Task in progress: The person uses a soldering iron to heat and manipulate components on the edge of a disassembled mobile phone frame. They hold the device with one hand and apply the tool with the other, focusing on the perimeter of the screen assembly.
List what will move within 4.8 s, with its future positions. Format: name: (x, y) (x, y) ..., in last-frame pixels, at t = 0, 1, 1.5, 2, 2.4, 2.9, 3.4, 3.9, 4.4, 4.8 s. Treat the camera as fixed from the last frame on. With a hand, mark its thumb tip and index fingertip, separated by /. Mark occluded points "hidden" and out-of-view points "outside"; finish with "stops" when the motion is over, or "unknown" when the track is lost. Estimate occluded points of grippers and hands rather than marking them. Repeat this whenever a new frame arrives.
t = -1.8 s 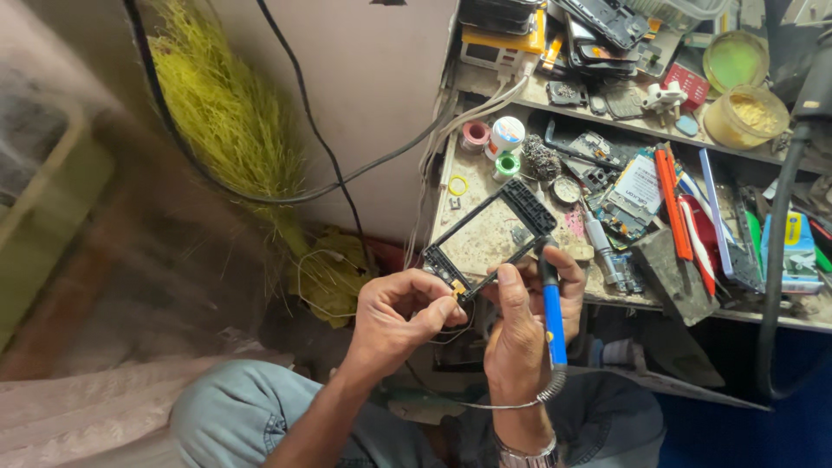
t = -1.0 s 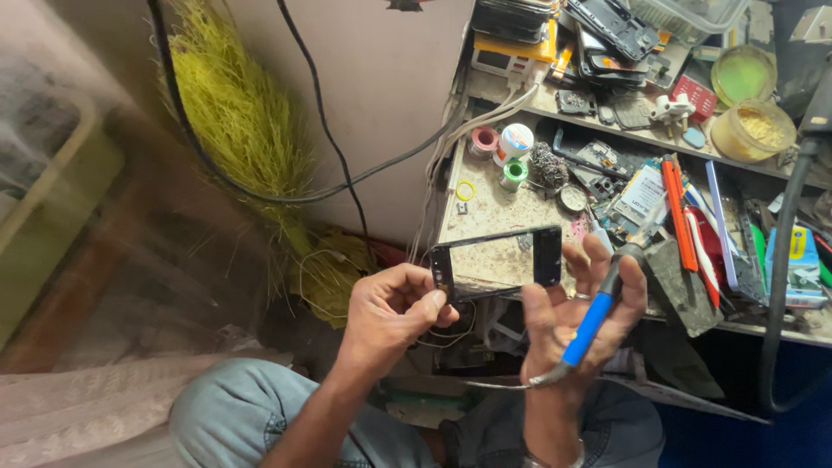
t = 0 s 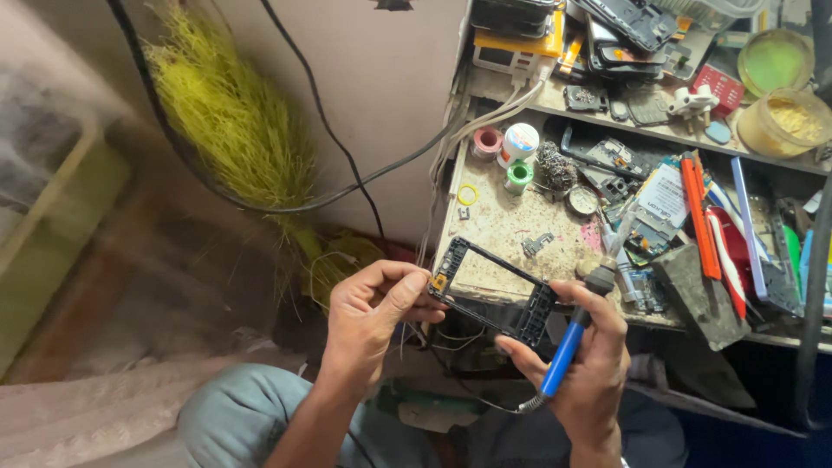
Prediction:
black phone frame with glass: (491, 294) (496, 294) (500, 296) (509, 294) (508, 297) (507, 298) (484, 299) (472, 308) (469, 315) (477, 343)
blue-handled soldering iron: (586, 304) (595, 309) (597, 309) (608, 314) (610, 317) (607, 316) (577, 329) (560, 345) (554, 349) (551, 379)
left hand: (415, 278)/(426, 277) (421, 285)/(430, 287) (432, 291)/(441, 292) (461, 322)/(455, 297) (466, 328)/(465, 306) (463, 325)/(457, 305) (450, 302)/(433, 261) (415, 277)/(431, 269) (412, 280)/(428, 277) (423, 285)/(437, 294)
right hand: (502, 341)/(578, 288) (507, 340)/(587, 298) (510, 341)/(589, 301) (512, 345)/(601, 308) (513, 348)/(601, 308) (510, 351)/(599, 308) (473, 347)/(573, 317) (456, 357)/(554, 330) (452, 362)/(545, 334) (452, 403)/(550, 362)

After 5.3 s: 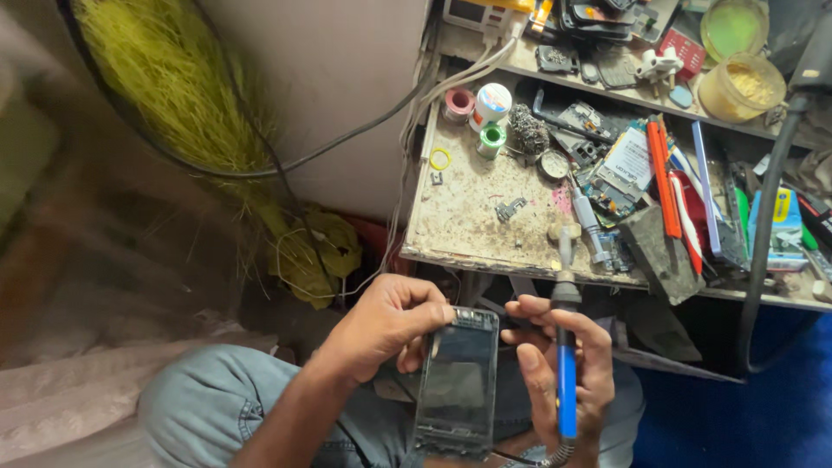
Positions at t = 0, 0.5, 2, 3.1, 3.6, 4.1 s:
black phone frame with glass: (459, 382) (460, 384) (404, 285) stops
blue-handled soldering iron: (566, 328) (545, 327) (534, 301) (514, 320) stops
left hand: (449, 311)/(443, 330) (453, 309)/(453, 334) (434, 306)/(385, 213) stops
right hand: (522, 350)/(553, 311) (510, 333)/(533, 313) (532, 298)/(537, 268) (508, 302)/(517, 304) stops

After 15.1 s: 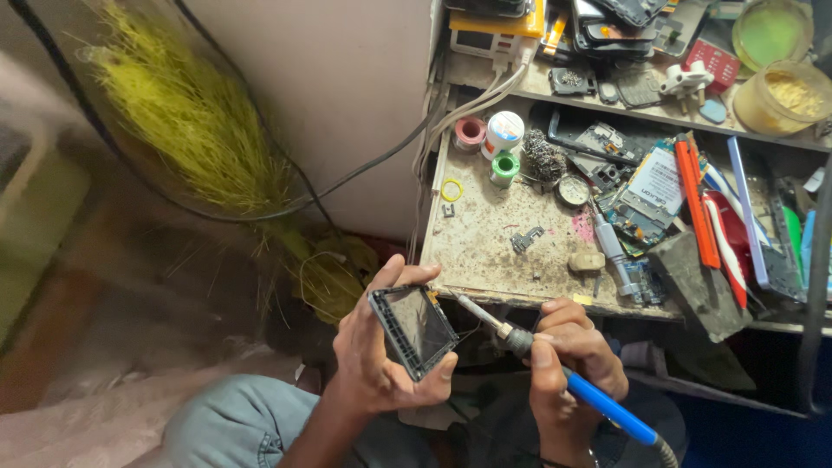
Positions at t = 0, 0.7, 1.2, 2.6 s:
black phone frame with glass: (413, 330) (423, 335) (412, 321) (386, 320)
left hand: (454, 349)/(391, 260) (452, 364)/(405, 269) (443, 353)/(397, 262) (422, 361)/(379, 250)

